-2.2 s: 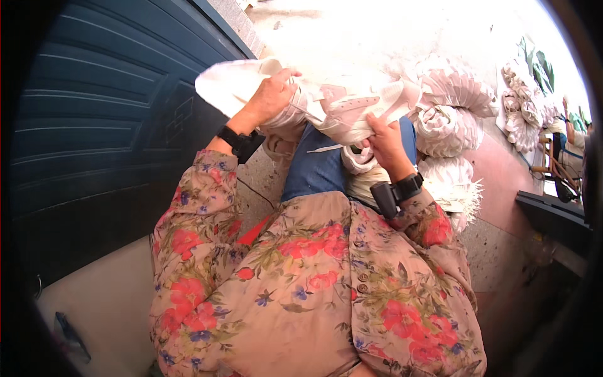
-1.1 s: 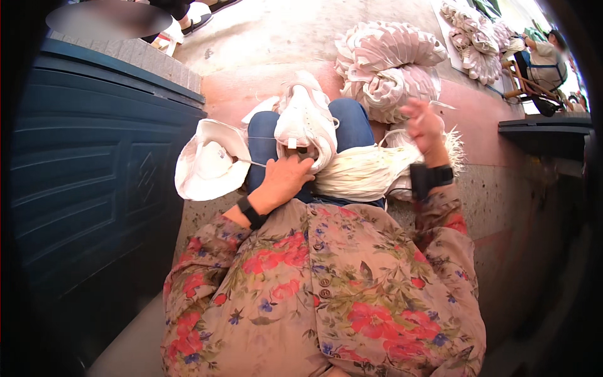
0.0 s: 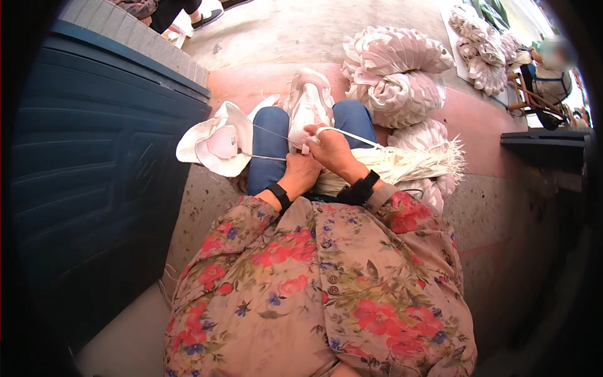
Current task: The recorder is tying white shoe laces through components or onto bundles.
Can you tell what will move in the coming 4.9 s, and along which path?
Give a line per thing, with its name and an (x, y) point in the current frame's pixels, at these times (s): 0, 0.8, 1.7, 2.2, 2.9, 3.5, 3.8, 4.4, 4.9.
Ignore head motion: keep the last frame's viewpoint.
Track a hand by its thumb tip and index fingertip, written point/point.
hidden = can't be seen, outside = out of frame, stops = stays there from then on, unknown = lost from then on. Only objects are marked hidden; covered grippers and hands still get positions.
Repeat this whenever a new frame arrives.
white shoelace: (349, 135) (324, 99) (355, 138) (333, 116) (319, 153) (369, 159) (381, 126) (328, 126) (311, 115)
left hand: (316, 164)/(318, 158) (311, 175)/(310, 173) (292, 145)/(287, 149) (300, 144)/(295, 147) (319, 138)/(318, 153) (343, 185)/(338, 187) (293, 105)/(293, 102) (298, 105)/(298, 106) (308, 116)/(302, 109)
right hand: (312, 141)/(310, 129) (314, 73)/(320, 77) (317, 150)/(307, 135) (336, 135)/(339, 139) (318, 170)/(322, 170) (409, 85)/(396, 79) (414, 101)/(408, 92) (329, 125)/(328, 125) (320, 117)/(322, 118)

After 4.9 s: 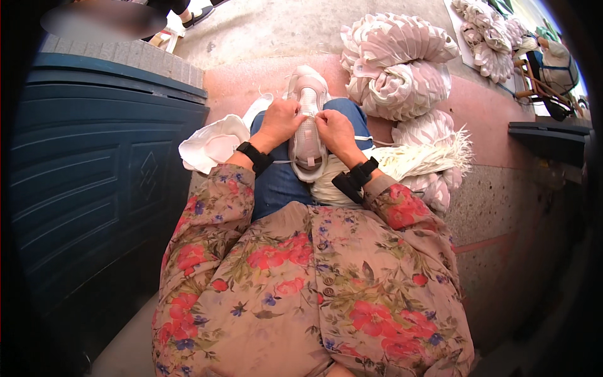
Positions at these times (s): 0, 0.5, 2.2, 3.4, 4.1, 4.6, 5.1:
left hand: (305, 117)/(299, 110) (306, 115)/(300, 111) (74, 184)/(79, 189) (310, 120)/(312, 123) (312, 118)/(312, 119) (299, 116)/(300, 110) (315, 123)/(308, 125)
right hand: (318, 118)/(320, 118) (319, 117)/(320, 117) (491, 152)/(489, 150) (328, 123)/(331, 125) (330, 118)/(332, 120) (322, 112)/(323, 111) (323, 124)/(324, 117)

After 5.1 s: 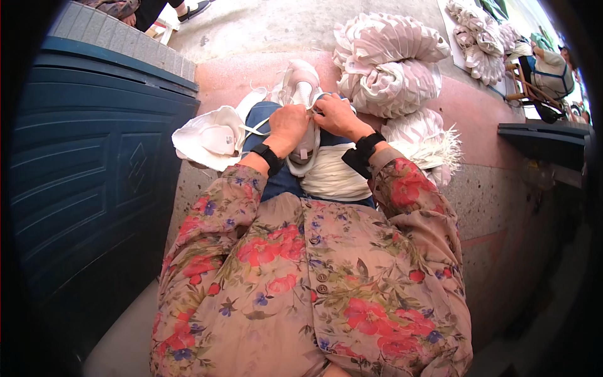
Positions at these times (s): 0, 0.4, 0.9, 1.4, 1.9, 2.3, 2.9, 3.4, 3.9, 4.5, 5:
white shoelace: (309, 109) (310, 107) (306, 109) (300, 107) (315, 111) (304, 110) (296, 99) (297, 97) (295, 106) stops
left hand: (308, 115)/(301, 117) (306, 115)/(304, 115) (304, 116)/(298, 117) (305, 146)/(297, 147) (308, 87)/(315, 79) (295, 109)/(296, 115) (287, 103)/(285, 106) (288, 106)/(287, 107) (298, 116)/(288, 111) (288, 118)/(285, 112) (290, 118)/(288, 112)
right hand: (316, 116)/(317, 110) (317, 116)/(315, 111) (316, 114)/(315, 111) (308, 141)/(303, 134) unknown

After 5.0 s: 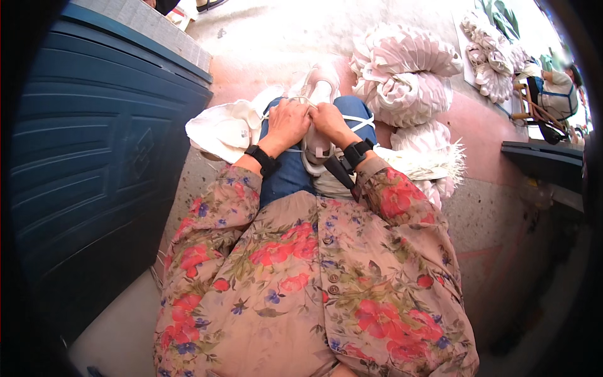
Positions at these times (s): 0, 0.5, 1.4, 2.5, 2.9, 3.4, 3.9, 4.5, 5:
white shoelace: (309, 104) (321, 108) (321, 113) (331, 104) (323, 112) (320, 107) (318, 103) (314, 110) (312, 106)
left hand: (307, 117)/(305, 111) (343, 157)/(346, 154) (322, 122)/(324, 130) (313, 104)/(311, 99) (307, 110)/(305, 95) (303, 111)/(304, 93) (221, 37)/(221, 51) (223, 82)/(232, 89) (290, 118)/(290, 120)
right hand: (310, 109)/(317, 115) (359, 141)/(357, 151) (325, 116)/(311, 114) unknown

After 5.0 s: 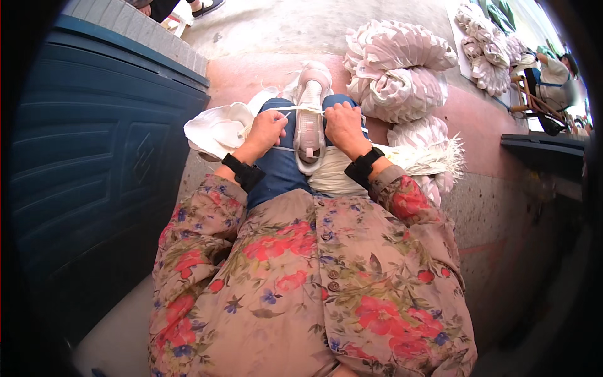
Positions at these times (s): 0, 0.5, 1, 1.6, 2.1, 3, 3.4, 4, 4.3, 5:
white shoelace: (309, 108) (306, 107) (309, 109) (313, 110) (314, 111) (315, 97) (317, 109) (303, 109) (303, 108) (322, 104)
left hand: (287, 120)/(288, 122) (292, 116)/(290, 118) (293, 117)/(295, 118) (305, 122)/(293, 121) (303, 117)/(299, 114) (318, 90)/(314, 79) (306, 95)/(309, 88) (281, 113)/(280, 114) (281, 113)/(279, 112) (324, 99)/(327, 95)
right hand: (331, 121)/(331, 118) (325, 118)/(325, 118) (330, 118)/(329, 119) (325, 124)/(334, 122) (328, 120)/(328, 119) (333, 93)/(328, 89) unknown

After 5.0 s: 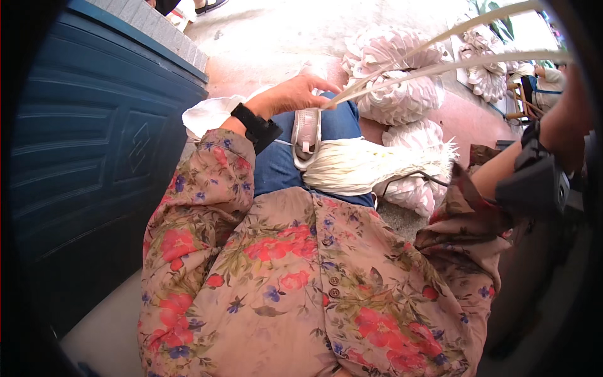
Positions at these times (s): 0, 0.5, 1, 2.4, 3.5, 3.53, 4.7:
white shoelace: (325, 105) (309, 108) (309, 110) (311, 111) (318, 106) (322, 105) (319, 111)
left hand: (328, 99)/(330, 95) (139, 81)/(135, 86) (278, 107)/(282, 111) (299, 123)/(295, 122) (323, 100)/(322, 98) (325, 101)/(324, 98) (300, 99)/(302, 91)

